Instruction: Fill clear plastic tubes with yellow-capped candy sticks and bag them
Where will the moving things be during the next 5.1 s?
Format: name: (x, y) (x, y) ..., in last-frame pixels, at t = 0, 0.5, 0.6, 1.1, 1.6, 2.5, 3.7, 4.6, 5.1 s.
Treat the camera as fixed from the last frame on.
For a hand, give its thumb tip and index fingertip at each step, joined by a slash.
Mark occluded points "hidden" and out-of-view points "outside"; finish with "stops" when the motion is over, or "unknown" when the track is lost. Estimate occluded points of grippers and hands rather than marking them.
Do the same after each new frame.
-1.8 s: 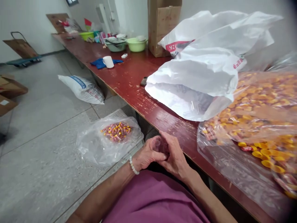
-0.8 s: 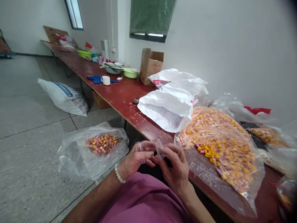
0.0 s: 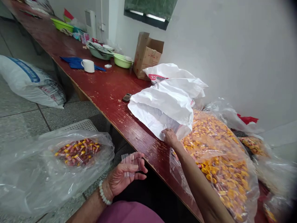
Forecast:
bunch of clear plastic tubes: (131, 165) (141, 159) (142, 160) (149, 162) (133, 154) (152, 171) (160, 186) (160, 185) (165, 188)
left hand: (138, 168)/(142, 155) (149, 165)/(150, 149) (151, 167)/(153, 151) (159, 176)/(157, 155) (143, 159)/(140, 149) (157, 182)/(160, 166) (161, 195)/(171, 187) (164, 197)/(171, 187) (166, 199)/(175, 189)
right hand: (167, 135)/(162, 132) (163, 149)/(164, 137) (162, 155)/(163, 142) (155, 167)/(153, 154) (153, 120)/(156, 119) (166, 167)/(163, 161) (216, 186)/(220, 179) (200, 168)/(201, 161) (200, 181)/(199, 174)

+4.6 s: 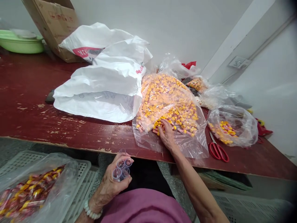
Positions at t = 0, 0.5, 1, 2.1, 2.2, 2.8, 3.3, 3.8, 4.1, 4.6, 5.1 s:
bunch of clear plastic tubes: (122, 170) (128, 168) (134, 175) (132, 171) (130, 170) (130, 169) (127, 168) (131, 170) (132, 170) (129, 166) (129, 167)
yellow-capped candy stick: hidden hidden (155, 138) (128, 153) (127, 153) (127, 153) (125, 154) (128, 153) (129, 154) (126, 152) (126, 153)
yellow-capped candy stick: hidden hidden hidden hidden hidden hidden hidden (155, 144) (145, 151) (128, 161) (129, 162)
left hand: (129, 176)/(133, 163) (132, 176)/(138, 162) (136, 182)/(144, 168) (132, 180)/(140, 165) (132, 179)/(139, 164) (132, 180)/(137, 162) (130, 179)/(135, 165) (132, 180)/(139, 163) (133, 180)/(140, 165) (130, 178)/(136, 164) (131, 179)/(137, 164)
right hand: (160, 126)/(160, 120) (163, 137)/(161, 132) (157, 139)/(155, 135) (167, 131)/(167, 128) (168, 130)/(168, 128) (145, 162)/(138, 154) (161, 142)/(156, 138) (161, 146)/(156, 142) (143, 165)/(132, 157) (159, 139)/(152, 136) (161, 132)/(159, 129)

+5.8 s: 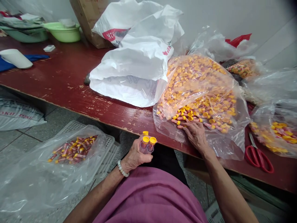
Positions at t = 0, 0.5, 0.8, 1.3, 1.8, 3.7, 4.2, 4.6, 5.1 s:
bunch of clear plastic tubes: (148, 145) (149, 145) (148, 145) (148, 144) (143, 144) (87, 150) (75, 153) hidden hidden
yellow-capped candy stick: (181, 126) (158, 143) (147, 147) (146, 145) (139, 145) hidden hidden hidden hidden
left hand: (152, 157)/(154, 145) (152, 156)/(155, 146) (149, 155)/(155, 146) (152, 153)/(152, 147) (148, 156)/(149, 146) (97, 149)/(98, 145) (76, 148)/(77, 149) unknown
right hand: (183, 128)/(181, 125) (166, 144)/(159, 137) (157, 149)/(149, 140) (158, 147)/(151, 139) (178, 124)/(176, 122) (128, 158)/(122, 139) (130, 131)/(123, 116) (141, 89)/(148, 82) (138, 94)/(140, 89)

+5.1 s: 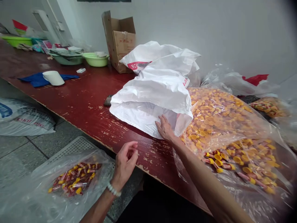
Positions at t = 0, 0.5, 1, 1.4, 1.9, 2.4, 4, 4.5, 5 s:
bunch of clear plastic tubes: hidden hidden hidden (150, 129) (153, 135) (156, 137) (133, 136) (141, 149) (153, 168)
left hand: (136, 150)/(136, 143) (155, 126)/(150, 125) (155, 129)/(148, 124) (152, 133)/(154, 129) (157, 141)/(158, 128) (162, 145)/(158, 129) (139, 138)/(139, 131) unknown
right hand: (157, 123)/(159, 117) (167, 123)/(161, 118) (161, 123)/(161, 122) (153, 126)/(153, 128) (156, 133)/(157, 126) (156, 138)/(157, 126) (139, 115)/(141, 115) unknown

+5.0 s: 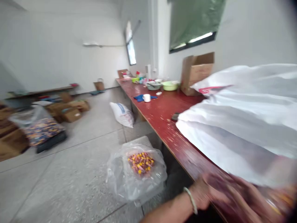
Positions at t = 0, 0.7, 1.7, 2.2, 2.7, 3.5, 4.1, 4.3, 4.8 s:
bunch of clear plastic tubes: (222, 186) (249, 205) outside outside outside outside outside outside outside
left hand: (238, 207)/(230, 186) outside/(258, 204) outside/(281, 222) outside outside outside outside outside outside
right hand: (226, 182)/(220, 174) (270, 217)/(260, 193) outside outside outside outside outside outside outside

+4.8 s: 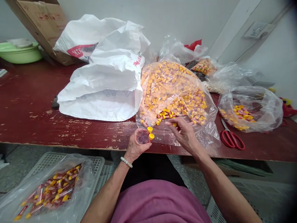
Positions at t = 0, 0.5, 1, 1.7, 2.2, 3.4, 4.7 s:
yellow-capped candy stick: (171, 124) (147, 137) (146, 139) (147, 139) (147, 141) hidden hidden
right hand: (171, 126)/(169, 122) (155, 140)/(146, 136) (174, 119)/(171, 119) (152, 131)/(146, 129) (161, 121)/(157, 119) (145, 136)/(144, 133) (144, 146)/(141, 139)

